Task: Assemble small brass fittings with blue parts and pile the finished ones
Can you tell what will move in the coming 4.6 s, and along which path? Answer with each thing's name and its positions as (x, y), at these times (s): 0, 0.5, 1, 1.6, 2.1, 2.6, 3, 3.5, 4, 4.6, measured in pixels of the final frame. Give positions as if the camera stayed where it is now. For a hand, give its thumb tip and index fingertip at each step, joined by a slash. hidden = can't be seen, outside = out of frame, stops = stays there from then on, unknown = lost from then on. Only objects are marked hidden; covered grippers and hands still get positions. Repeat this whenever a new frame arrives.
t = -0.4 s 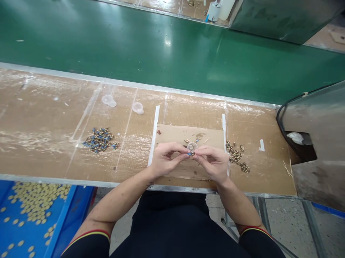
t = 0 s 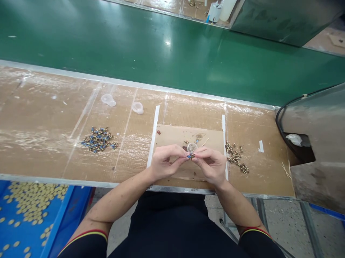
small blue part: (189, 156) (190, 158) (190, 156) (190, 157) (188, 157) (119, 145) hidden hidden hidden hidden
small brass fitting: (192, 156) (192, 158) (193, 156) (192, 157) (190, 156) (120, 144) hidden hidden hidden hidden
small blue part: hidden hidden hidden hidden hidden (168, 156) (168, 156) (168, 150) (179, 140) (179, 146)
left hand: (189, 158)/(189, 159) (189, 159)/(190, 162) (190, 159)/(191, 155) (191, 159)/(192, 159) (192, 159)/(192, 159) (118, 146)/(119, 145) (128, 148)/(128, 143) (166, 153)/(167, 155) (177, 142)/(177, 141) (181, 146)/(176, 144)
right hand: (191, 158)/(192, 159) (190, 159)/(191, 162) (191, 159)/(192, 159) (192, 158)/(189, 157) (191, 158)/(189, 158) (212, 155)/(212, 151) (211, 143)/(208, 145) (194, 141)/(187, 135) (193, 147)/(191, 149) (191, 146)/(193, 152)

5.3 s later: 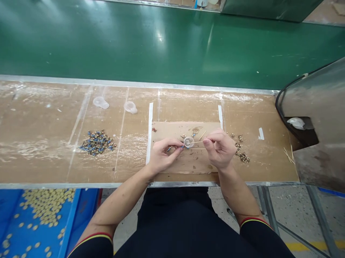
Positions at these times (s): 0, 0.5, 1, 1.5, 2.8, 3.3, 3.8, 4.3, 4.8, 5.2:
small brass fitting: hidden hidden hidden hidden (227, 131) (190, 145) (185, 147) (184, 149) (183, 149) (188, 148)
wooden glue toothpick: (198, 142) (193, 146) (191, 147) (201, 141) hidden hidden hidden hidden hidden hidden
left hand: (183, 147)/(183, 146) (183, 148)/(182, 147) (183, 148)/(183, 147) (184, 149)/(180, 147) (180, 144)/(178, 144) (183, 148)/(182, 149) (183, 149)/(180, 151) (182, 150)/(182, 155) (180, 150)/(181, 156) (186, 155)/(183, 141)
right hand: (204, 139)/(203, 143) (197, 141)/(197, 147) (195, 142)/(195, 147) (205, 136)/(204, 142) (229, 131)/(228, 132) (190, 146)/(190, 146) (186, 148)/(185, 150) (185, 148)/(183, 151) (184, 149)/(182, 151) (188, 149)/(187, 149)

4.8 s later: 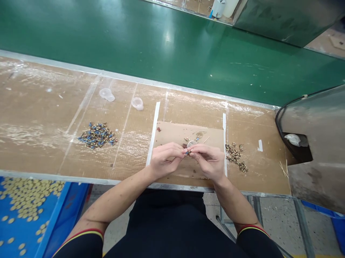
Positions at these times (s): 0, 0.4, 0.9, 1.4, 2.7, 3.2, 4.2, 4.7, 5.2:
small blue part: (173, 151) (173, 151) (173, 151) (173, 151) (173, 151) (174, 148) (183, 139) (180, 135) (190, 144)
wooden glue toothpick: hidden hidden hidden hidden (203, 137) (194, 142) (191, 147) (191, 146) (204, 145)
left hand: (185, 153)/(186, 160) (191, 159)/(189, 144) (188, 154)/(189, 154) (188, 154)/(190, 155) (161, 153)/(164, 152) (170, 146)/(168, 152) (180, 137)/(180, 136) (179, 135)/(185, 128) (185, 145)/(186, 140)
right hand: (189, 153)/(187, 154) (193, 153)/(192, 153) (191, 153)/(188, 153) (190, 153)/(187, 154) (205, 141)/(201, 138) (196, 141)/(192, 142) (193, 143)/(194, 149) (194, 143)/(194, 150) (214, 142)/(213, 148)

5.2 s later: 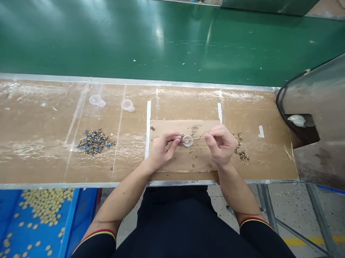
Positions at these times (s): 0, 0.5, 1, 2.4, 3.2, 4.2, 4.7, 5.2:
small blue part: (182, 139) (184, 143) (184, 143) (170, 132) (173, 134) (184, 144) (184, 146) (184, 149)
small brass fitting: hidden hidden hidden hidden (235, 129) (189, 143) (188, 146) (188, 148)
left hand: (178, 141)/(179, 135) (182, 145)/(184, 142) (183, 146)/(186, 144) (171, 133)/(168, 133) (172, 136)/(173, 136) (183, 145)/(184, 146) (184, 148)/(181, 144) (183, 149)/(179, 151)
right hand: (205, 134)/(206, 141) (202, 137)/(202, 142) (202, 137)/(202, 142) (233, 132)/(230, 131) (234, 129)/(233, 128) (188, 145)/(188, 143) (187, 148)/(186, 148) (187, 149)/(186, 151)

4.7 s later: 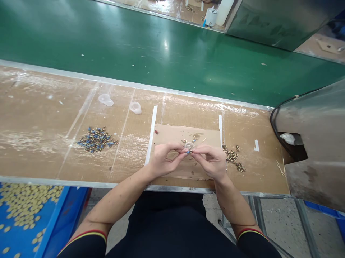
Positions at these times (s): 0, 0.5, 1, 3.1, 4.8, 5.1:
left hand: (187, 153)/(185, 149) (186, 155)/(183, 156) (189, 156)/(191, 153) unknown
right hand: (190, 154)/(190, 154) (189, 155)/(189, 157) (191, 155)/(190, 155) (245, 175)/(237, 174) unknown

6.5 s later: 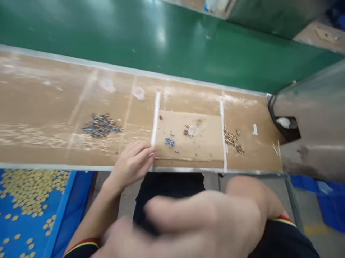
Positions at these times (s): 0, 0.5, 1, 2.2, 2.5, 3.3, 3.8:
wooden glue toothpick: hidden hidden hidden (193, 129) (197, 126) (201, 125) (199, 125)
small blue part: hidden hidden hidden (182, 123) (182, 125) (188, 128) (188, 128)
left hand: (149, 154)/(155, 153) (160, 142)/(167, 140) (164, 139)/(165, 141) (184, 123)/(181, 123) (185, 124)/(184, 125) (189, 130)/(188, 129) (189, 130)/(189, 129)

